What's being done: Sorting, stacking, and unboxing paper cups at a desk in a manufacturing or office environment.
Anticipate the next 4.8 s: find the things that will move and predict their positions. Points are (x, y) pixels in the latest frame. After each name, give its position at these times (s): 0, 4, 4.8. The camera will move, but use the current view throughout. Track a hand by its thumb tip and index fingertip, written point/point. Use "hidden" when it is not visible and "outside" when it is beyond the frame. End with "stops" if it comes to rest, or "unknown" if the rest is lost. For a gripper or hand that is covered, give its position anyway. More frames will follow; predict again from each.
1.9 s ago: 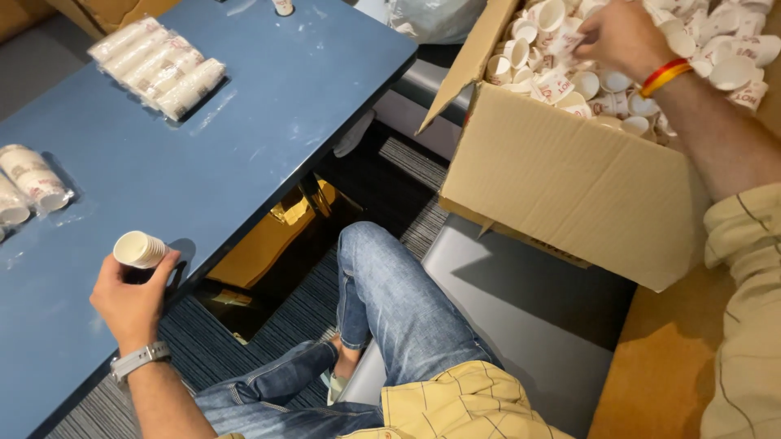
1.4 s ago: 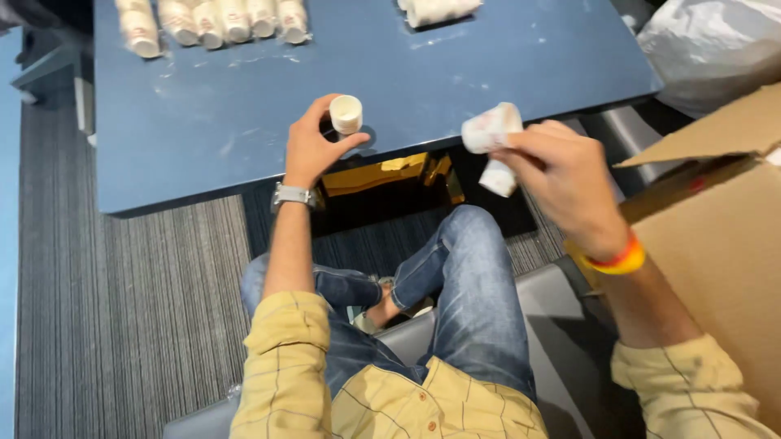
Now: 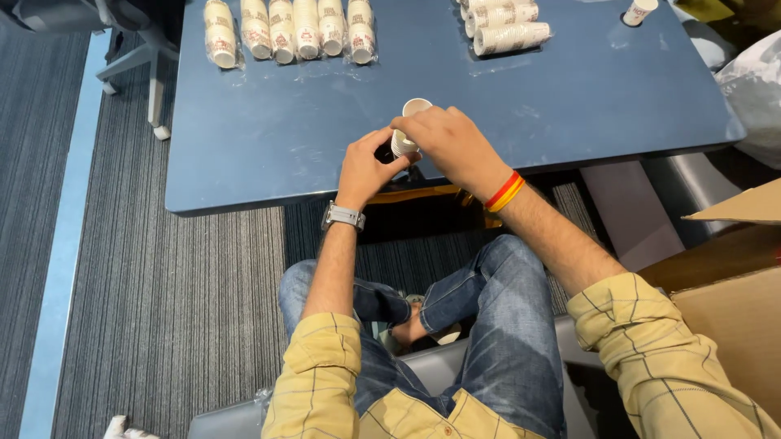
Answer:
tall stack of white paper cups: (403, 141) (394, 131) (403, 124)
few white printed paper cups: hidden (773, 248) (422, 77)
left hand: (416, 158)/(403, 125) (411, 150)/(391, 114) (410, 152)/(392, 122)
right hand: (413, 143)/(398, 122) (731, 218)/(710, 193) (426, 65)/(408, 63)

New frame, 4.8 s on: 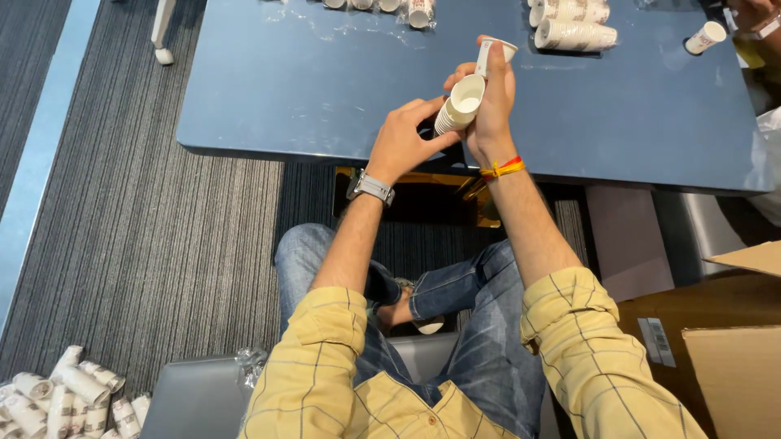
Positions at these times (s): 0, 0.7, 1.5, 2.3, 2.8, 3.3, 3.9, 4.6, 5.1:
tall stack of white paper cups: (459, 105) (450, 111) (428, 109) (430, 109) (403, 85) (392, 94) (396, 94) (401, 95) (431, 102)
few white printed paper cups: (493, 57) (478, 62) (450, 73) hidden hidden hidden hidden hidden hidden
left hand: (460, 136)/(447, 100) (461, 136)/(446, 98) (445, 116)/(427, 82) (453, 126)/(435, 99) (421, 115)/(409, 102) (409, 122)/(399, 108) (416, 118)/(404, 103) (426, 125)/(405, 90) (459, 126)/(434, 86)
right hand: (505, 45)/(479, 39) (471, 51)/(460, 59) (452, 81)/(448, 69) (453, 141)/(484, 87) outside outside outside outside unknown

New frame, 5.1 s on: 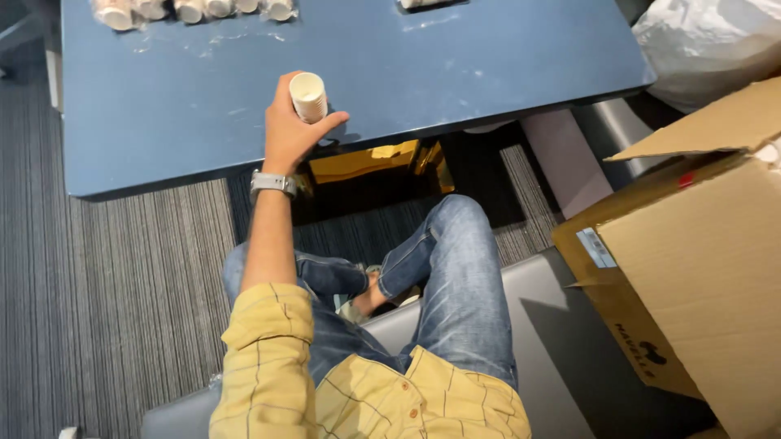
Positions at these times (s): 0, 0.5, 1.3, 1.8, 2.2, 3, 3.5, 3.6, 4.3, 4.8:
tall stack of white paper cups: (309, 98) (304, 98) (280, 81) (271, 88) (272, 88) (273, 88) stops
left hand: (344, 113)/(307, 82) (336, 116)/(304, 81) (315, 105)/(285, 76) (267, 98)/(267, 67) (264, 98)/(265, 65) (265, 99)/(265, 65) (269, 101)/(270, 67) stops

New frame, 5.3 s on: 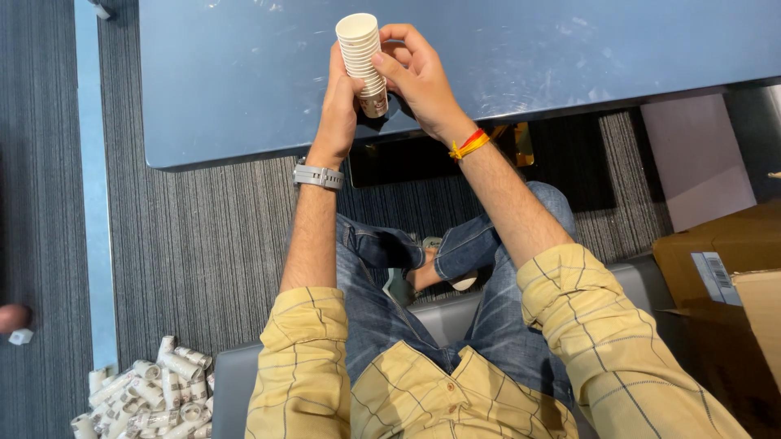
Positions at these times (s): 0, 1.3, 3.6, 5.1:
tall stack of white paper cups: (364, 65) (369, 66) (379, 44) (372, 19)
short stack of printed paper cups: hidden hidden outside (405, 264)
left hand: (356, 80)/(357, 32) (361, 82)/(362, 34) (380, 56)/(374, 62) (408, 250)/(423, 203)
right hand: (377, 58)/(375, 36) (386, 43)/(378, 41) outside (426, 275)/(412, 259)

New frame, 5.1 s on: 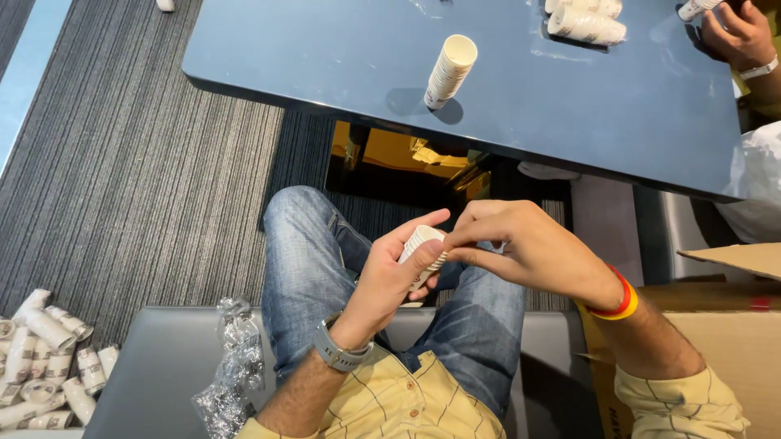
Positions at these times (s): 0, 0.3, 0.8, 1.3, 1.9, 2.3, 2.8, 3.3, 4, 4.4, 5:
short stack of printed paper cups: (422, 256) (417, 265) (408, 259) (419, 257) (408, 262) (418, 263) (405, 268) (402, 260) (410, 260) (402, 260) (422, 264)
white printed paper cup: (428, 237) (496, 64) (455, 47) hidden hidden hidden hidden hidden hidden hidden hidden
white printed paper cup: hidden hidden (412, 240) (434, 211) (459, 41) hidden hidden hidden hidden hidden hidden
white printed paper cup: hidden hidden hidden hidden (413, 245) (422, 237) (490, 19) (459, 41) hidden hidden hidden
white printed paper cup: hidden hidden hidden hidden hidden hidden hidden (406, 243) (446, 137) (470, 35) hidden
white printed paper cup: hidden hidden hidden hidden hidden hidden hidden hidden (414, 247) (407, 246) (467, 110)
left hand: (436, 242)/(445, 213) (419, 240)/(437, 219) (412, 242)/(420, 210) (427, 237)/(429, 201) (410, 239)/(418, 218) (415, 229)/(430, 210) (391, 236)/(419, 229) (397, 240)/(407, 215) (417, 242)/(414, 207) (404, 238)/(410, 216) (416, 232)/(435, 220)
right hand: (455, 261)/(446, 247) (507, 93)/(512, 84) (457, 105)/(458, 79) (466, 202)/(460, 192) (460, 89)/(463, 62) (454, 254)/(443, 240) (502, 42)/(508, 20) (466, 83)/(471, 61) (476, 144)/(474, 134) (479, 52)/(485, 40) (485, 134)/(491, 119)

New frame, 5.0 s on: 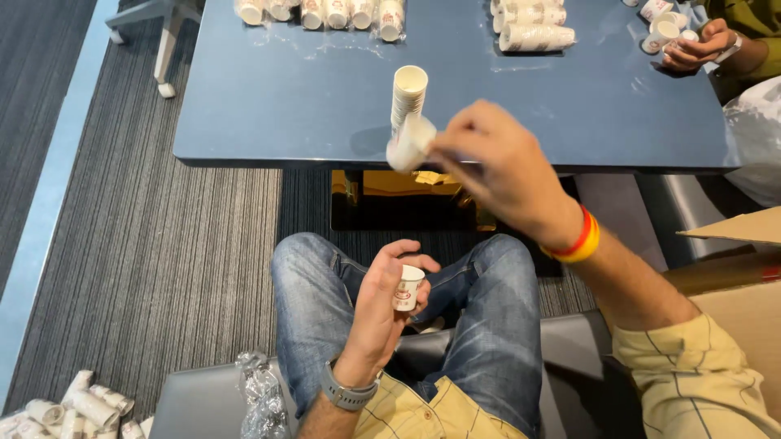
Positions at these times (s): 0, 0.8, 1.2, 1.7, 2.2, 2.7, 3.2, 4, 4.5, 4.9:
tall stack of white paper cups: (408, 98) (416, 89) (401, 100) (385, 102) (395, 101) (407, 101) stops
clear plastic sleeve: (260, 388) (260, 388) (260, 388) (260, 388) (260, 388) (250, 384) (402, 278) (416, 277) (403, 272) (370, 258)
left hand: (393, 260)/(413, 244) (430, 71)/(442, 37) (416, 89)/(427, 64) (345, 185)/(338, 152) (219, 428)/(195, 419) (254, 372)/(221, 368) (391, 274)/(388, 274) (410, 268)/(409, 264) (407, 266)/(411, 266) (373, 250)/(374, 246)
right hand: (433, 161)/(435, 146) (434, 128)/(448, 103) (422, 138)/(437, 113) (379, 141)/(393, 120) unknown

